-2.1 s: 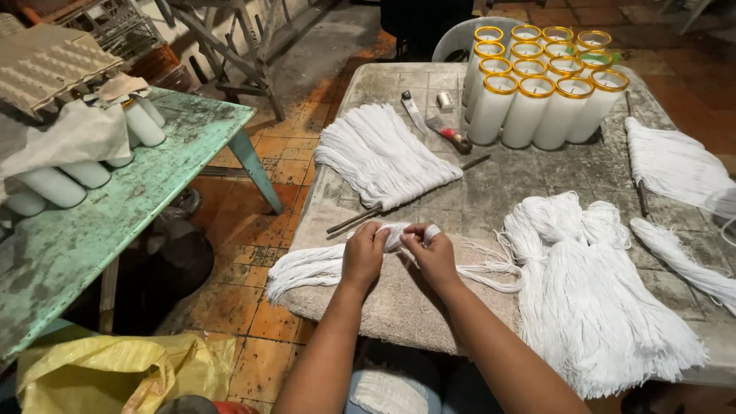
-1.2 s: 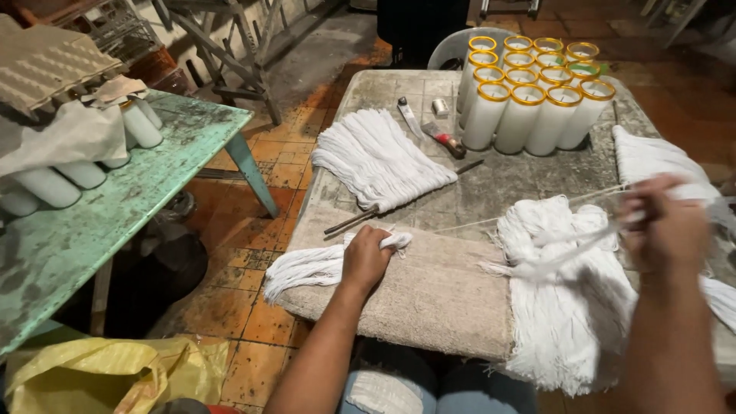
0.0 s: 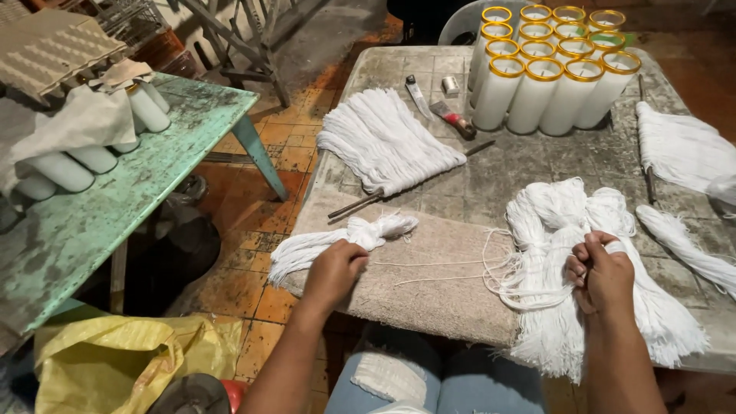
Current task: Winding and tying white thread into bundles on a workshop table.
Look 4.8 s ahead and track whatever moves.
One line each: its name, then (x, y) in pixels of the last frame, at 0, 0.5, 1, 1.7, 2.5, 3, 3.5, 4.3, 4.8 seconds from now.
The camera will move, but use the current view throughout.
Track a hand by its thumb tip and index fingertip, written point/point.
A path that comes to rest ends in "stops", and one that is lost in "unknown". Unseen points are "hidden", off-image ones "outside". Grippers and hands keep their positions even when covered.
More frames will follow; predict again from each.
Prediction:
looped hank of white threads: (554, 292) (551, 296) (581, 279) (489, 277) (453, 300) (488, 275) (490, 275) (498, 281) (540, 209)
left hand: (367, 260)/(368, 258) (397, 280)/(394, 279) (392, 283)/(392, 281) (463, 266)/(475, 244) (464, 299)/(462, 300) (450, 271)/(447, 265) (447, 263)/(443, 265) (455, 277)/(448, 277) (404, 225)/(399, 218)
right hand: (591, 234)/(595, 240) (581, 236)/(587, 242) (622, 236)/(639, 224) (457, 275)/(454, 247) (445, 280)/(430, 271) (461, 270)/(458, 272) (452, 272)/(452, 266) (453, 295)/(482, 223) (515, 213)/(523, 201)

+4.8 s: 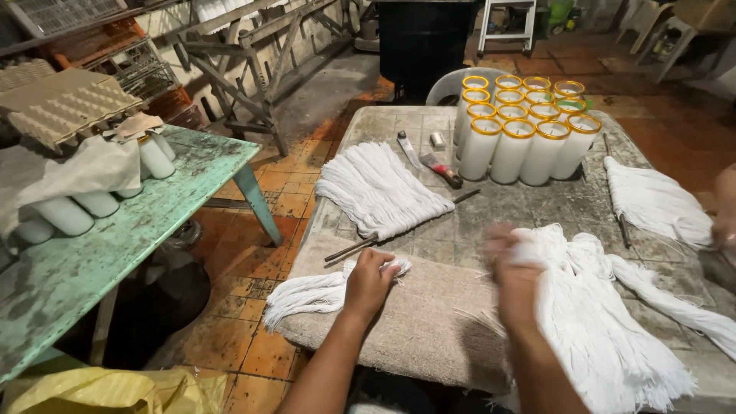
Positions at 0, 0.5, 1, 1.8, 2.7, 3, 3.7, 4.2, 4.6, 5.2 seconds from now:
looped hank of white threads: (523, 253) (433, 264) (429, 265) (534, 286) (511, 329) (550, 324) (549, 336) (549, 335) (566, 330) (461, 322)
left hand: (397, 268)/(392, 262) (400, 271)/(395, 268) (400, 273)/(395, 268) (398, 280)/(391, 264) (418, 303)/(417, 312) (372, 309)/(369, 313) (385, 320)/(376, 317) (369, 310)/(367, 310) (370, 311)/(365, 310) (447, 311)/(454, 296)
right hand: (501, 256)/(508, 245) (406, 263)/(408, 266) (407, 262)/(407, 268) (557, 225)/(554, 225) (498, 294)/(497, 287) (543, 274)/(540, 291) (550, 273)/(542, 285) (546, 275)/(538, 288) (586, 272)/(576, 274) (442, 321)/(444, 314)

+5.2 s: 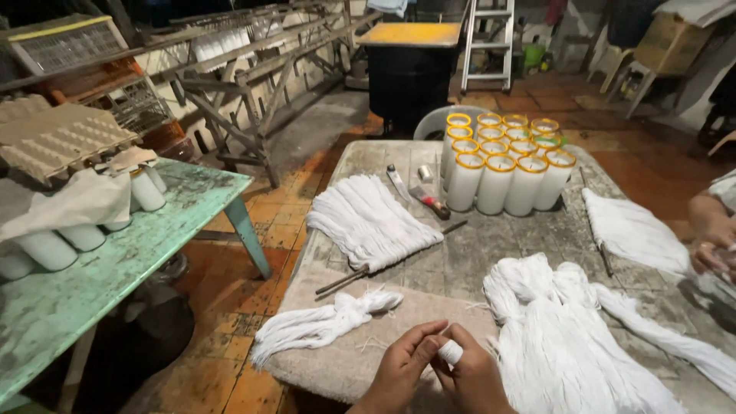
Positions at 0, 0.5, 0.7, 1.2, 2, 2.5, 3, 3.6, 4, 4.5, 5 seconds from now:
looped hank of white threads: (451, 352) (436, 377) (436, 384) (464, 340) (456, 358) (544, 330) (431, 295) (547, 305) (459, 334) (545, 364) (544, 368)
left hand: (436, 341)/(443, 325) (434, 358)/(433, 354) (441, 368)/(439, 364) (430, 342)/(425, 341) (430, 339)/(429, 337) (389, 329)/(392, 334) (388, 305)/(382, 301) (386, 313)/(378, 299) (424, 317)/(443, 305) (355, 333)/(354, 344) (376, 342)/(372, 338)
right hand: (432, 352)/(434, 344) (436, 351)/(427, 354) (426, 357)/(412, 355) (437, 336)/(434, 339) (440, 360)/(427, 340) (600, 288)/(617, 269) (398, 298)/(402, 298) (577, 250)/(595, 248) (445, 345)/(440, 349) (560, 313)/(564, 316) (557, 315)/(562, 320)

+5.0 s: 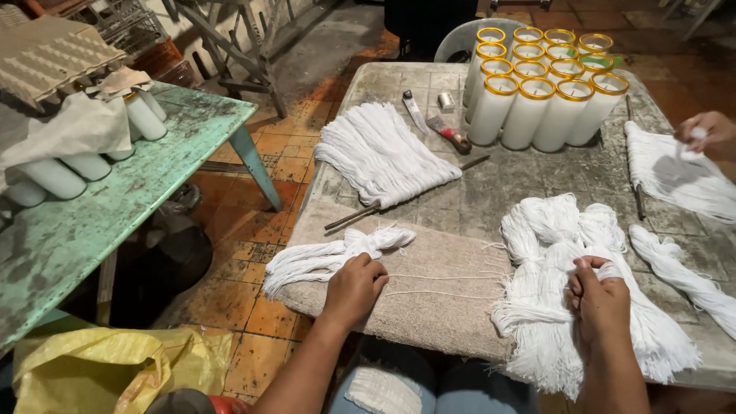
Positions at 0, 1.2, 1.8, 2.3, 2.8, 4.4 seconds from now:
looped hank of white threads: (558, 310) (549, 287) (502, 288) (455, 322) (495, 281) (515, 227)
left hand: (386, 279)/(382, 274) (415, 274)/(417, 272) (456, 287)/(454, 288) (467, 308)/(470, 306) (453, 278)/(450, 274) (397, 244)/(391, 237)
right hand: (580, 259)/(585, 265) (536, 271)/(541, 269) (464, 286)/(465, 288) (451, 293)/(440, 293) (462, 275)/(459, 278) (471, 222)/(474, 213)

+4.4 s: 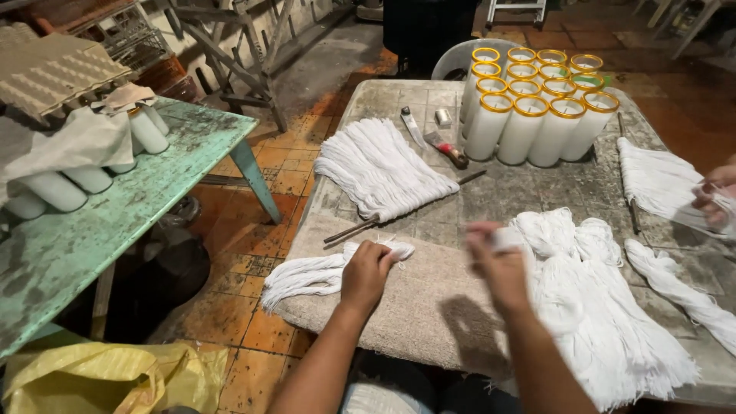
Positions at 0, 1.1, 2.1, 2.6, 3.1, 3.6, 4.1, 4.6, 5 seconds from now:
looped hank of white threads: (512, 241) (445, 271) (542, 326) (535, 329) (535, 330) (571, 337) (588, 336) (491, 307) (456, 324)
left hand: (396, 258)/(389, 252) (394, 252)/(390, 262) (399, 281)/(402, 297) (377, 297)/(378, 296) (398, 312)/(394, 311) (392, 310)/(390, 309) (380, 303)/(375, 302) (452, 300)/(459, 291) (451, 311)/(449, 309)
right hand: (468, 236)/(471, 228) (434, 239)/(429, 244) (575, 261)/(582, 267) (587, 268)/(586, 275) (582, 270)/(583, 276) (651, 280)/(658, 281) (641, 272)/(677, 261) (449, 303)/(458, 275) (454, 296)/(446, 298)

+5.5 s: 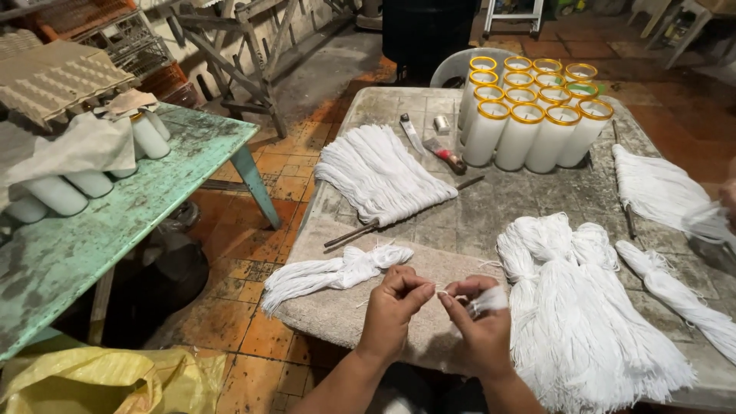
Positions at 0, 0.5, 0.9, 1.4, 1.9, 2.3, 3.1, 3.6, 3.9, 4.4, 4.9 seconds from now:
looped hank of white threads: (489, 301) (488, 303) (483, 300) (496, 315) (529, 244) (434, 251) (434, 278) (442, 244) (419, 242) (413, 241) (411, 240)
left hand: (432, 288)/(430, 288) (438, 300)/(432, 303) (437, 296)/(435, 296) (437, 301)/(434, 306) (397, 259)/(390, 256) (382, 247)/(383, 253) (379, 247)/(382, 253) (388, 253)/(383, 254) stops
right hand: (443, 301)/(458, 288) (443, 299)/(453, 290) (454, 290)/(450, 293) (482, 313)/(482, 305) (497, 253)/(497, 243) (410, 261)/(409, 259) (413, 243)/(417, 243) (414, 254)/(415, 247) (407, 255)/(410, 243) (411, 260)/(413, 248) (408, 255)/(410, 244)

